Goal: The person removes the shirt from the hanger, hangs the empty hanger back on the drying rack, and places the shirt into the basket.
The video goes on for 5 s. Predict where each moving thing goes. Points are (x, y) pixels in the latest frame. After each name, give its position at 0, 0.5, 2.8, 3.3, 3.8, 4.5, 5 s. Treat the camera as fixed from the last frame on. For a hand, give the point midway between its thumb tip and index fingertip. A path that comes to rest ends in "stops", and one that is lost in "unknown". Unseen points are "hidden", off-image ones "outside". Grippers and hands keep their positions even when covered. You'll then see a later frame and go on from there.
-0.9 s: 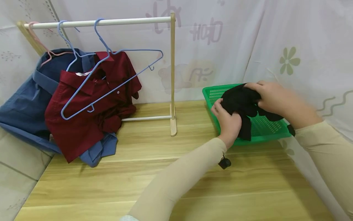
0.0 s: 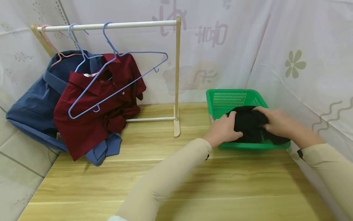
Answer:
black shirt: (251, 125) (241, 130) (245, 129) (245, 129) (245, 130) (246, 125) (246, 125)
left hand: (247, 122) (246, 132) unknown
right hand: (263, 118) (254, 132) (253, 127) unknown

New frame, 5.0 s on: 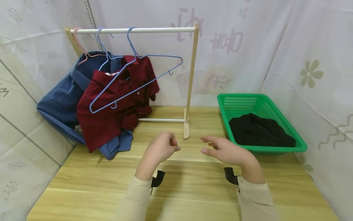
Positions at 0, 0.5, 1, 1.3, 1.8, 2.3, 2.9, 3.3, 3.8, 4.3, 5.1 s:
dark red shirt: (115, 101) (115, 101) (115, 101) (115, 101) (115, 101) (115, 101) (115, 101) (115, 101) (117, 100) (120, 98) (114, 90)
blue hanger with small hooks: (136, 77) (136, 77) (136, 77) (136, 77) (137, 77) (146, 78) (151, 78) stops
light blue hanger: (109, 64) (109, 64) (109, 64) (109, 64) (109, 64) (109, 64) (109, 64) (109, 64) (109, 65) (111, 63) (103, 51)
left hand: (184, 149) (166, 141) (129, 117) (106, 110) (101, 105) (118, 109) (118, 101) (96, 92) (96, 90) (96, 87) (82, 81)
right hand: (207, 145) (199, 146) (199, 129) (199, 113) (198, 98) (196, 96) (197, 90) stops

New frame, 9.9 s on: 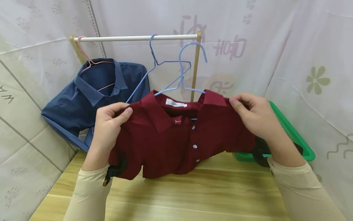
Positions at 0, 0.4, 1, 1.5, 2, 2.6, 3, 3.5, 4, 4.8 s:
dark red shirt: (179, 135) (177, 159) (174, 164) (175, 163) stops
light blue hanger: (181, 99) (179, 133) (178, 142) (182, 146) (185, 147) (191, 150) (194, 148) (201, 143) (197, 141) (179, 148)
left hand: (139, 107) (144, 137) (145, 146) (151, 149) (156, 152) (163, 153) (158, 149) (145, 148) (150, 147) (163, 147)
right hand: (237, 103) (227, 135) (220, 147) (218, 149) (215, 149) (209, 150) (214, 151) (220, 143) (217, 139) (195, 139)

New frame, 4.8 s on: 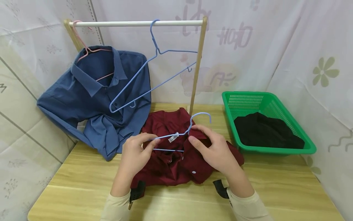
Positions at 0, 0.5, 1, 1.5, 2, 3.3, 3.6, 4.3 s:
light blue hanger: (181, 141) (182, 142) (181, 141) (169, 139) (154, 136) (60, 84) (64, 70) (124, 57)
left hand: (165, 141) (165, 141) (162, 141) (147, 139) (131, 138) (33, 105) (28, 83) (101, 59)
right hand: (198, 132) (196, 138) (200, 138) (209, 136) (221, 132) (227, 131) (225, 131) (223, 132)

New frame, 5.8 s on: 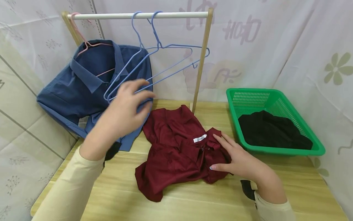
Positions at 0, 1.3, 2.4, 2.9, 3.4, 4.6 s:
dark red shirt: (183, 153) (188, 173) (195, 175) (189, 175) (189, 178) (191, 170)
left hand: (160, 104) (207, 173) (187, 190) (187, 179) (196, 169) (187, 170)
right hand: (219, 149) (203, 167) (200, 191) (203, 179) (196, 193) (196, 182)

